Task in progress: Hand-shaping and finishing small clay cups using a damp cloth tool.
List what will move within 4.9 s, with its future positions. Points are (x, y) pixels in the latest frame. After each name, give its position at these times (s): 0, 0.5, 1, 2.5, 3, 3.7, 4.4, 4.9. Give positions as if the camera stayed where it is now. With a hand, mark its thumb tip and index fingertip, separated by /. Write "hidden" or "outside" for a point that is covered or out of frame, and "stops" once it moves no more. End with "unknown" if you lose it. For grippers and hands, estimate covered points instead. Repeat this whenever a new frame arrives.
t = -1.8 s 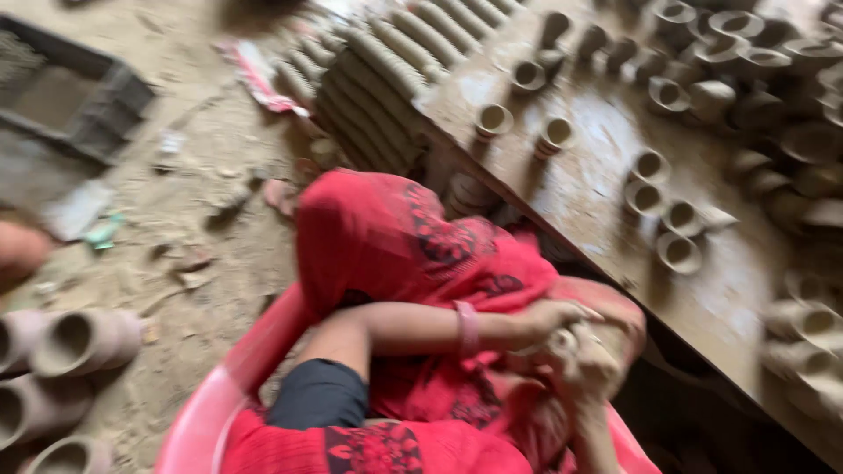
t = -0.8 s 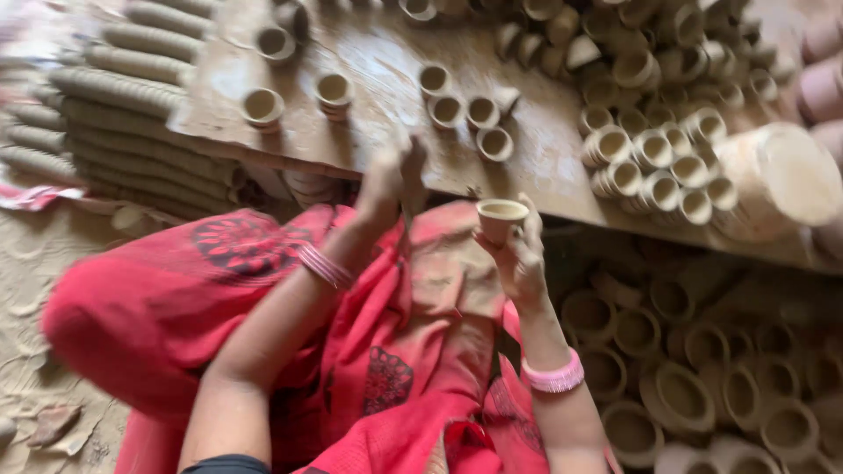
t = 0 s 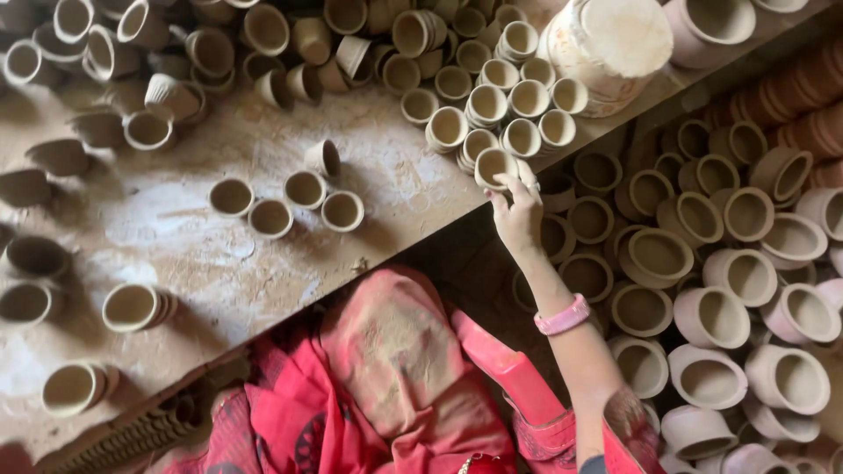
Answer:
small clay cup: (495, 169) (453, 132) (491, 145) stops
small clay cup: (342, 211) (342, 211) (342, 211) (344, 208) (352, 194) (355, 213) (355, 212) (363, 234)
clay-stained damp cloth: hidden hidden hidden outside (7, 424) (295, 217) (329, 243) (324, 245)
right hand: (488, 189)/(498, 174) (454, 163)/(465, 147) (442, 171)/(467, 138) (391, 224)/(385, 216) (420, 191)/(386, 205) (432, 195)/(389, 208) (437, 207)/(408, 212) (449, 204)/(402, 225)

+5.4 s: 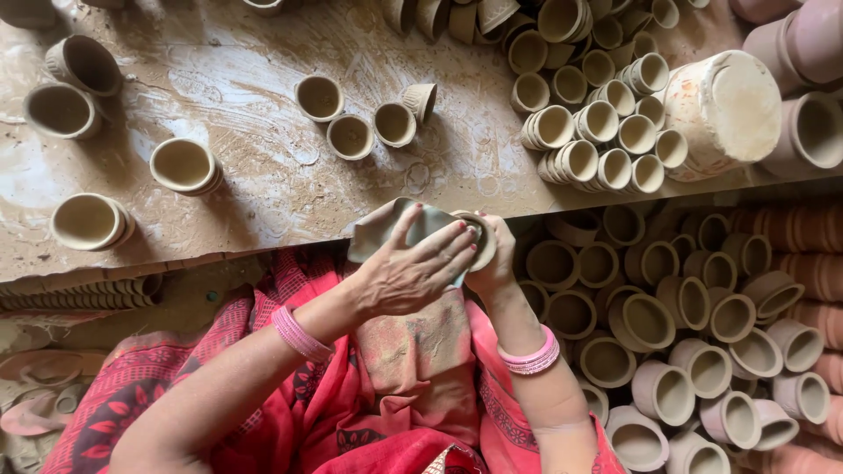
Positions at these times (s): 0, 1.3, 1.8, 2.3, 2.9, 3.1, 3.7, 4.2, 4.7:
small clay cup: (474, 241) (447, 248) (455, 251) (446, 250) (440, 241) (439, 242) (433, 235) (428, 232) (424, 229)
clay-stained damp cloth: (393, 234) (385, 254) (381, 224) (372, 253) (374, 249) (376, 239) stops
left hand: (452, 280)/(472, 244) (437, 283)/(453, 253) (400, 257)/(434, 236) (439, 286)/(451, 263) (435, 280)/(451, 257) (438, 269)/(455, 244) (433, 270)/(450, 247) (430, 265)/(448, 240) (425, 266)/(444, 239)
right hand: (485, 215)/(458, 218) (466, 218)/(435, 226) (441, 245)/(435, 229) (443, 238)/(434, 233) (445, 222)/(427, 225) (425, 239)/(429, 218) (436, 226)/(422, 220) (430, 223)/(419, 214) (435, 211)/(414, 211)

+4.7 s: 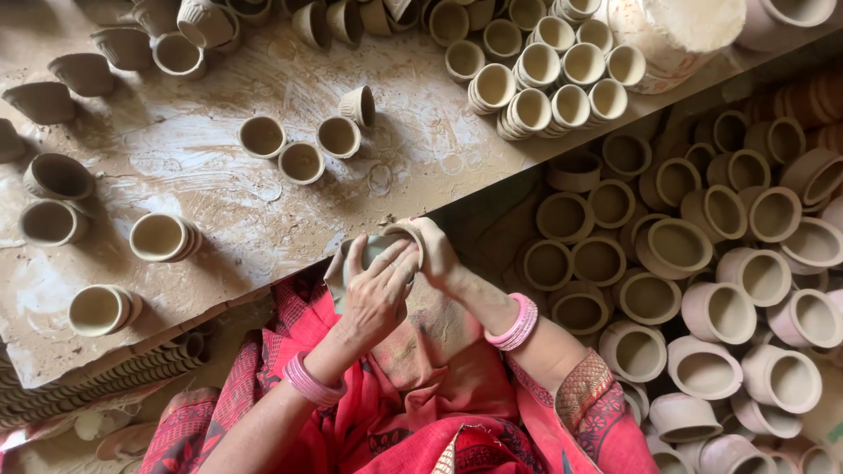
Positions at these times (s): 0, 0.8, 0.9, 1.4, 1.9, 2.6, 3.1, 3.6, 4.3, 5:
small clay cup: (404, 246) (415, 238) (411, 241) (428, 232) (423, 239) (396, 278) (397, 278) (400, 291) hidden hidden
clay-stained damp cloth: (356, 263) (363, 259) (362, 258) (361, 221) (387, 252) (375, 278) (364, 280) (353, 282) (359, 301) (345, 297)
left hand: (409, 281)/(416, 253) (418, 281)/(426, 249) (418, 275)/(424, 245) (367, 249)/(386, 219) (388, 281)/(400, 239) (375, 272)/(359, 230) (389, 279)/(383, 241) (421, 322)/(433, 300) (422, 314)/(430, 301) (413, 299)/(420, 276)
right hand: (410, 227)/(391, 232) (429, 210)/(400, 227) (425, 217)/(398, 229) (404, 238)/(412, 216) (394, 263)/(404, 226) (387, 266)/(381, 255) (386, 281)/(386, 268) (378, 288)/(372, 267) (384, 273)/(382, 263) (373, 291)/(367, 274)

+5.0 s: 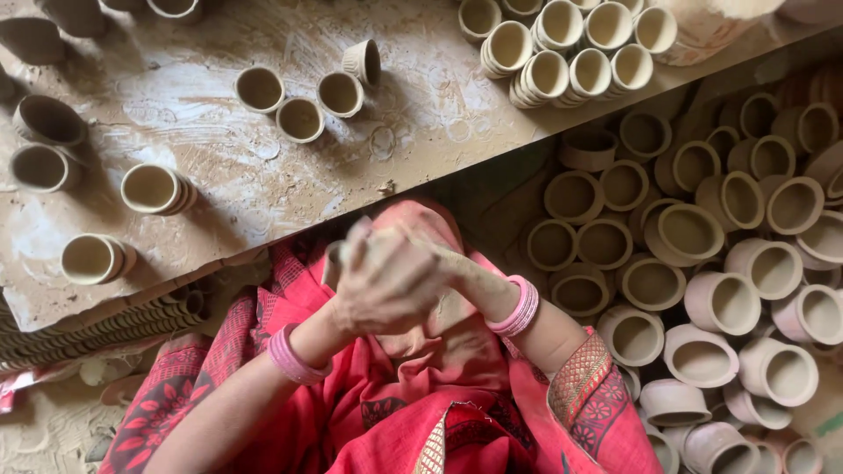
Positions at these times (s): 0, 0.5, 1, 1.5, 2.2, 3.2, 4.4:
small clay cup: hidden (387, 260) hidden hidden hidden (430, 221) (408, 234)
clay-stained damp cloth: (337, 262) (370, 252) (325, 255) (336, 277) (321, 273) (320, 201) (357, 267)
left hand: (409, 269)/(416, 245) (375, 237)/(377, 200) (321, 304)/(302, 293) (383, 228)/(380, 186) (383, 244)/(384, 201) (295, 172)/(308, 134) (414, 268)/(413, 244)
right hand: (369, 258)/(364, 241) (381, 247)/(385, 235) (383, 257)/(383, 231) (350, 267)/(352, 255) (396, 265)/(389, 235) (438, 187)/(402, 227) (424, 199)/(397, 212)

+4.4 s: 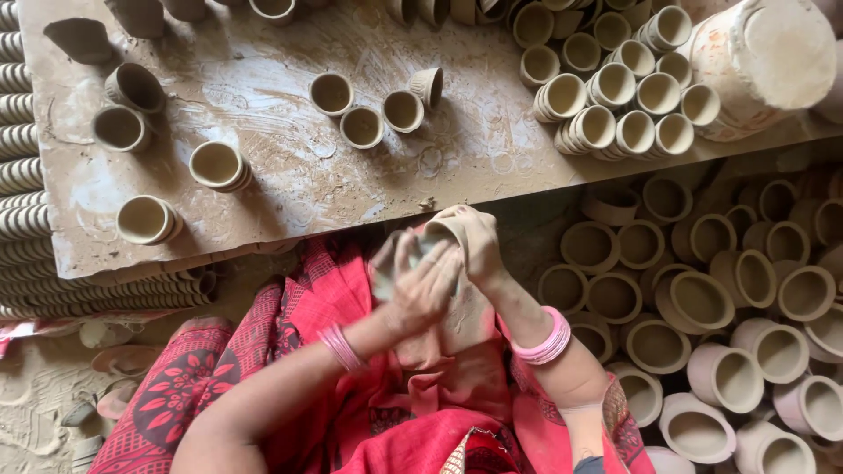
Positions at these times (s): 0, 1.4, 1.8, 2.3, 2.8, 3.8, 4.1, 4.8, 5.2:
small clay cup: (447, 241) (443, 239) (446, 234) (427, 219) (435, 229) (423, 234) (458, 232) (442, 245) (470, 230)
clay-stained damp cloth: (399, 262) hidden (391, 260) (402, 235) (380, 240) (366, 227) (421, 249) (370, 228) (433, 275)
left hand: (452, 272)/(456, 248) (442, 272)/(448, 245) (434, 266)/(445, 255) (427, 252)/(432, 244) (426, 259)/(437, 240) (421, 253)/(432, 235) (443, 278)/(457, 254) (424, 265)/(445, 249) (436, 258)/(446, 225)
right hand: (468, 211)/(439, 220) (458, 216)/(432, 217) (443, 217)/(435, 215) (435, 201)/(422, 209) (433, 214)/(428, 210) (436, 205)/(423, 222) (473, 224)/(453, 206) (447, 214)/(425, 232) (498, 202)/(459, 203)

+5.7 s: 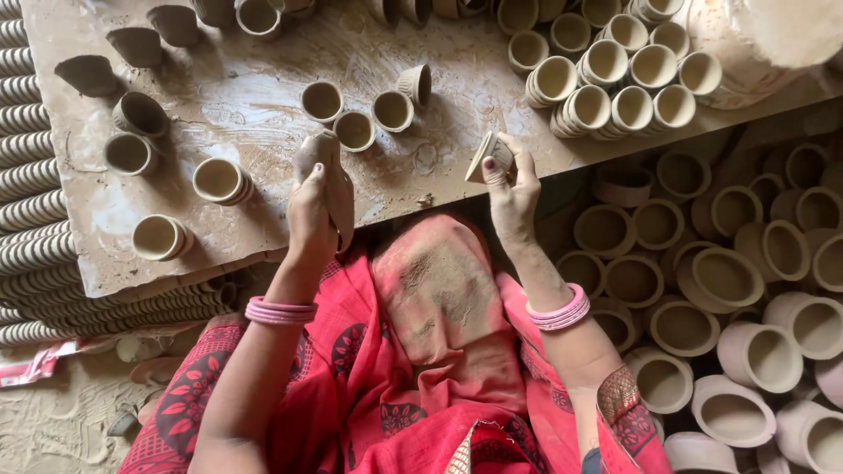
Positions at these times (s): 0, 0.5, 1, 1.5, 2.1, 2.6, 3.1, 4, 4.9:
small clay cup: (491, 159) (437, 193) (440, 203) (458, 189) (474, 215) (467, 224) (468, 231) (460, 237) (458, 231)
clay-stained damp cloth: (329, 184) (386, 195) (400, 195) (372, 197) (366, 182) (390, 243) (396, 249) (385, 259) (409, 244)
left hand: (326, 172)/(330, 137) (362, 184)/(379, 160) (379, 194)/(391, 175) (357, 190)/(368, 161) (356, 187)/(368, 145) (464, 266)/(473, 227) (463, 267)/(474, 236) (441, 263)/(465, 245) (449, 263)/(453, 232)
right hand: (477, 166)/(479, 152) (440, 199)/(447, 182) (431, 217)/(437, 193) (465, 188)/(457, 173) (501, 176)/(458, 194) (487, 187)/(451, 206) (482, 205)/(450, 219) (469, 215)/(453, 219) (470, 205)/(439, 218)

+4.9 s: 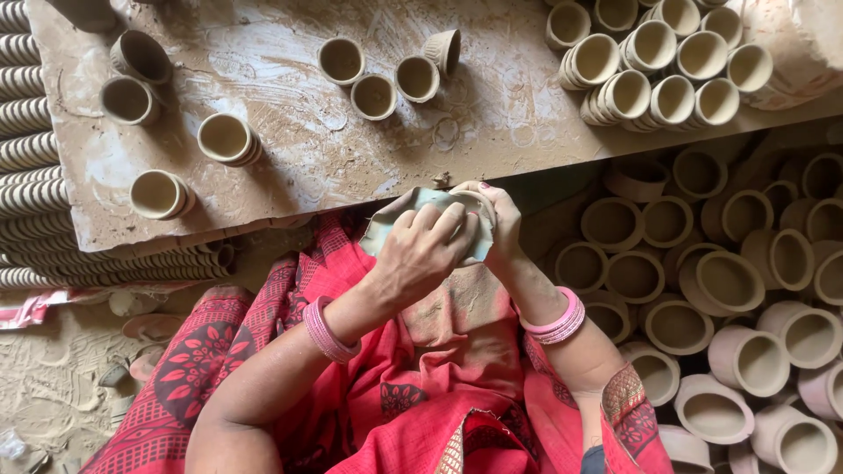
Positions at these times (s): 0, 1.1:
clay-stained damp cloth: (421, 224) (454, 258)
left hand: (462, 248)/(470, 216) (454, 254)/(467, 235)
right hand: (489, 187)/(454, 197) (469, 206)/(450, 203)

